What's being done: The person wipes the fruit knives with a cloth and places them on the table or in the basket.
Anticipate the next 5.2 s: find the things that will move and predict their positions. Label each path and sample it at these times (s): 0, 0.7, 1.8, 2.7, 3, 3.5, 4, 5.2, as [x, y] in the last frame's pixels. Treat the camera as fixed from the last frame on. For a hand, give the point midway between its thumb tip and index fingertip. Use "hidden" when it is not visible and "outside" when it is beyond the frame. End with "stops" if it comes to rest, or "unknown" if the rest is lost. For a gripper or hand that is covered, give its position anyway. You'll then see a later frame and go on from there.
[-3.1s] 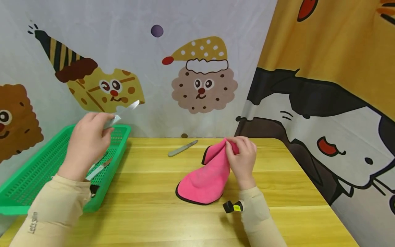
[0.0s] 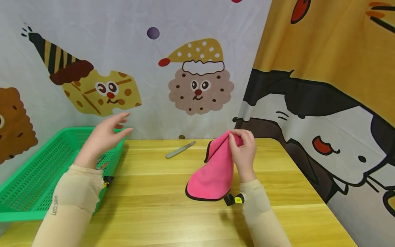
grey-green-handled fruit knife: [181, 149] [181, 149] [182, 149] [182, 139] [182, 141] [184, 148] [186, 154] [180, 150]
pink cloth with black trim: [213, 172] [212, 173] [210, 176] [210, 176] [208, 178] [201, 183] [199, 183] [206, 176]
left hand: [131, 121] [173, 140] [184, 151] [183, 143] [183, 144] [185, 153] [188, 159] [180, 157]
right hand: [232, 133] [227, 140] [220, 145] [219, 146] [209, 148] [194, 156] [193, 156] [215, 139]

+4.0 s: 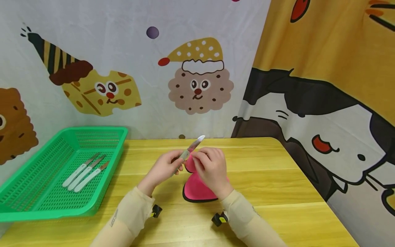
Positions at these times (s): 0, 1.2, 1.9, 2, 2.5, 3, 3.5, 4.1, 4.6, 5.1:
pink cloth with black trim: [199, 183] [206, 175] [199, 183] [197, 183] [199, 180] [202, 176] [201, 178] [196, 182] [198, 180] [202, 176]
right hand: [193, 156] [214, 139] [196, 152] [194, 152] [197, 145] [209, 135] [203, 143] [189, 152] [197, 143] [212, 136]

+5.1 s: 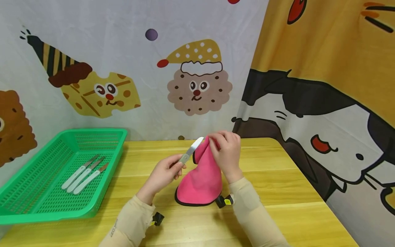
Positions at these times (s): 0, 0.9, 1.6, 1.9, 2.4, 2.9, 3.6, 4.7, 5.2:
grey-green-handled fruit knife: [186, 157] [176, 136] [187, 144] [187, 147] [186, 148] [184, 141] [188, 147] stops
pink cloth with black trim: [201, 176] [206, 176] [192, 181] [194, 180] [199, 177] [202, 174] [193, 180] stops
left hand: [186, 161] [175, 137] [188, 146] [188, 149] [185, 149] [183, 143] [189, 148] [187, 147] [190, 149]
right hand: [211, 136] [215, 138] [194, 145] [199, 142] [212, 136] [212, 138] [199, 142] stops

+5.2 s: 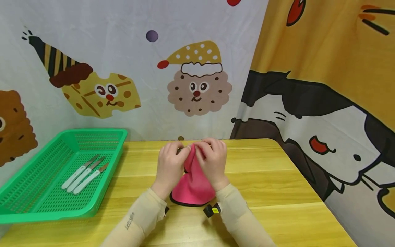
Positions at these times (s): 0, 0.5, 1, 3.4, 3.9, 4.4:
grey-green-handled fruit knife: [188, 147] [185, 149] [176, 139] hidden [69, 170] [69, 170]
pink cloth with black trim: [193, 180] [197, 177] [200, 176] [201, 182] [201, 182] hidden
left hand: [189, 149] [183, 150] [173, 140] unknown
right hand: [197, 144] [208, 139] [217, 139] [232, 159] [232, 159] unknown

